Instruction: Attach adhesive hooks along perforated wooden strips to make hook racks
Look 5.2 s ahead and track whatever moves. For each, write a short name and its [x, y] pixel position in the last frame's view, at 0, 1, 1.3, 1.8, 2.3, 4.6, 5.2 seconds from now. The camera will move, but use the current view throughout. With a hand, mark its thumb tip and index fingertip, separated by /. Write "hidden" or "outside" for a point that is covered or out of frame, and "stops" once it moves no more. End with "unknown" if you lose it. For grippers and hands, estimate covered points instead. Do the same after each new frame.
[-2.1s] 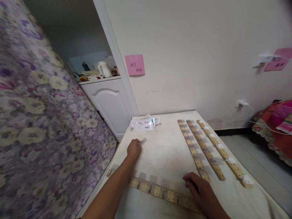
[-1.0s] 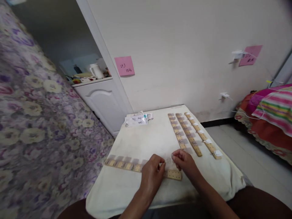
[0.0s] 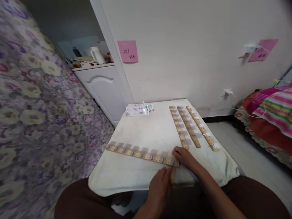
right hand: [175, 153]/[174, 156] [175, 152]/[175, 156] [175, 152]/[175, 156] [176, 152]/[175, 156] [175, 159]/[175, 157] [170, 154]/[169, 155] [135, 163]/[137, 155]

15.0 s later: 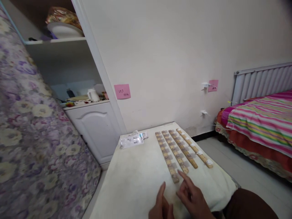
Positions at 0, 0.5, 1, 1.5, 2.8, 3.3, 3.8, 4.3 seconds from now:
right hand: [179, 192]/[178, 174] [188, 160]/[193, 140] [188, 159]/[190, 139] [186, 165]/[185, 156] [176, 181]/[179, 180] [176, 180]/[181, 179] [175, 178]/[178, 178] [173, 179]/[176, 181]

